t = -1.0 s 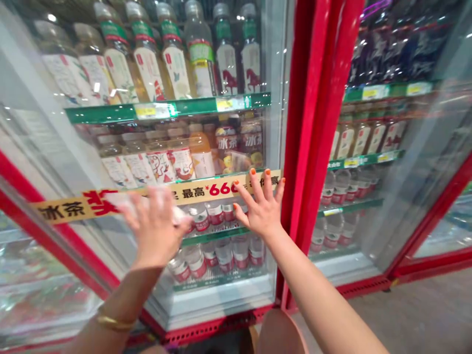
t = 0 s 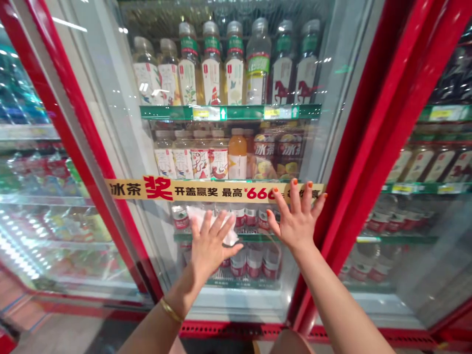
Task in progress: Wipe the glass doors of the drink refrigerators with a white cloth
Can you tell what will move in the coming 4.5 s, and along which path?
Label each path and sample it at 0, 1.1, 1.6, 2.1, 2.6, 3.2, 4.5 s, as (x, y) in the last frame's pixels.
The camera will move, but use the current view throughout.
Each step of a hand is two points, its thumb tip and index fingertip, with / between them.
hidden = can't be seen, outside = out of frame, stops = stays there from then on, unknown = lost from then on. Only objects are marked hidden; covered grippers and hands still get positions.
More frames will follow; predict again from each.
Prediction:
white cloth: (212, 223) (172, 223) (211, 230) (222, 226) (186, 176) (214, 187) (161, 216)
left hand: (231, 236)/(219, 209) (204, 227)/(191, 206) (231, 238)/(227, 217) (238, 239)/(237, 218) (218, 193)/(202, 163) (233, 204)/(231, 177) (196, 221)/(169, 205)

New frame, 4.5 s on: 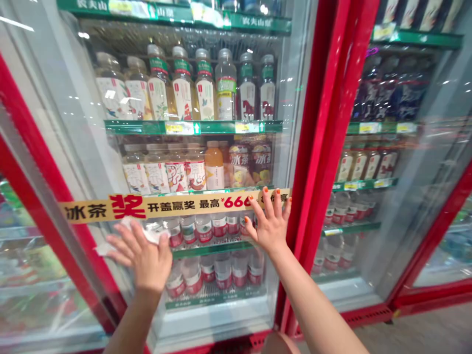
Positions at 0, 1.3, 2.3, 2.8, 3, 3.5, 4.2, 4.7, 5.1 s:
white cloth: (133, 238) (258, 198) (258, 188) (260, 209) (236, 181) (209, 201) (270, 173) (263, 173) (253, 161)
left hand: (175, 239)/(143, 225) (180, 204)/(170, 178) (180, 206)/(168, 180) (181, 205)/(168, 180) (181, 205)/(167, 181) (171, 210)/(163, 185) (160, 213)/(150, 191) (158, 213)/(150, 191) (159, 212)/(143, 189)
right hand: (247, 217)/(247, 198) (236, 232)/(248, 202) (260, 203)/(261, 189) (243, 218)/(259, 187) (229, 202)/(242, 173) (212, 218)/(201, 197) (255, 183)/(274, 160) (245, 186)/(266, 161) (246, 167)/(263, 139)

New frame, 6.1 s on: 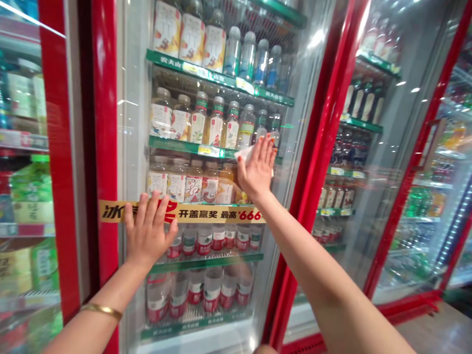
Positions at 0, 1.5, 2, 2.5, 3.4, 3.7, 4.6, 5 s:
white cloth: (249, 155) (231, 242) (225, 253) (237, 250) (261, 230) (225, 239) (212, 243) (201, 239)
right hand: (237, 161)/(257, 141) (230, 247)/(241, 228) (221, 258)/(230, 238) (229, 250)/(237, 230) (247, 235)/(260, 218) (224, 242)/(233, 221) (204, 251)/(201, 232) (193, 251)/(183, 233)

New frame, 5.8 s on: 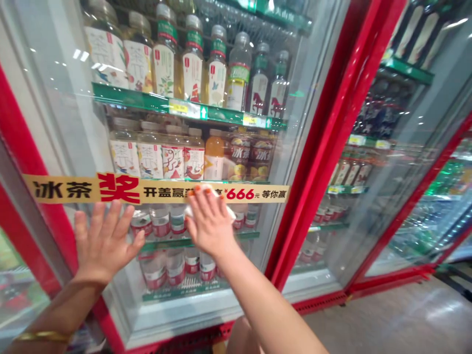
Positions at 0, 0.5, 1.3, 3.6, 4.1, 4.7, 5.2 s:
white cloth: (209, 205) (257, 221) (252, 232) (264, 220) (264, 211) (230, 180) (206, 200)
right hand: (193, 219)/(193, 193) (239, 225)/(249, 208) (235, 236)/(244, 218) (257, 221)/(279, 208) (255, 215)/(278, 202) (220, 195)/(225, 167) (204, 213)/(186, 191)

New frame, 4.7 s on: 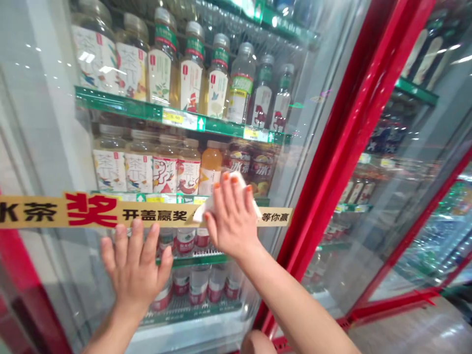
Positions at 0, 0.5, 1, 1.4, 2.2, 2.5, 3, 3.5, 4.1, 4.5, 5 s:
white cloth: (227, 200) (198, 221) (197, 231) (211, 222) (241, 208) (245, 240) (223, 222) (186, 221) (185, 181) (251, 228) (255, 252)
left hand: (168, 245)/(156, 227) (154, 245)/(134, 226) (154, 245)/(134, 227) (154, 247)/(133, 228) (153, 245)/(133, 227) (154, 246)/(133, 227) (133, 273)/(114, 258) (133, 273)/(117, 258) (131, 274)/(113, 262) (127, 277)/(109, 261) (175, 241)/(162, 220)
right hand: (215, 215)/(221, 186) (195, 235)/(175, 210) (190, 246)/(166, 225) (207, 228)/(199, 197) (231, 215)/(249, 192) (229, 243)/(231, 222) (209, 235)/(204, 208) (164, 241)/(142, 214) (157, 199)/(160, 156) (240, 225)/(260, 204) (247, 249)/(266, 233)

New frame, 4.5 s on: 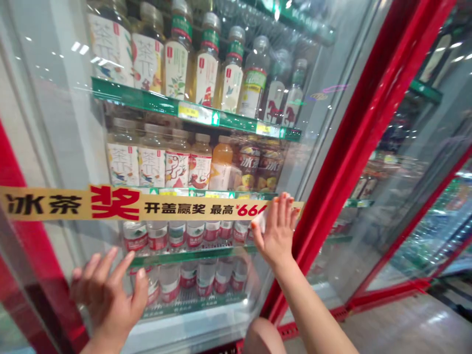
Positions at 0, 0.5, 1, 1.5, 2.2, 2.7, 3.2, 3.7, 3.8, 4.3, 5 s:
white cloth: (265, 220) (267, 244) (273, 235) (273, 231) (234, 241) (240, 235) (237, 231) (242, 216) (260, 202) (218, 184) (139, 208)
left hand: (143, 270)/(129, 254) (190, 234)/(181, 213) (191, 232)/(182, 213) (192, 235)/(182, 214) (192, 236)/(183, 216) (190, 235)/(182, 215) (191, 234)/(182, 214) (185, 240)/(172, 222) (178, 246)/(153, 233) (171, 249)/(137, 243) (147, 215)/(107, 189)
right hand: (252, 218)/(275, 197) (258, 242)/(278, 226) (264, 236)/(284, 220) (262, 235)/(289, 223) (230, 245)/(246, 225) (220, 245)/(229, 219) (227, 237)/(236, 212) (227, 235)/(217, 210) (243, 207)/(249, 177) (194, 204)/(185, 169) (210, 217)/(186, 180)

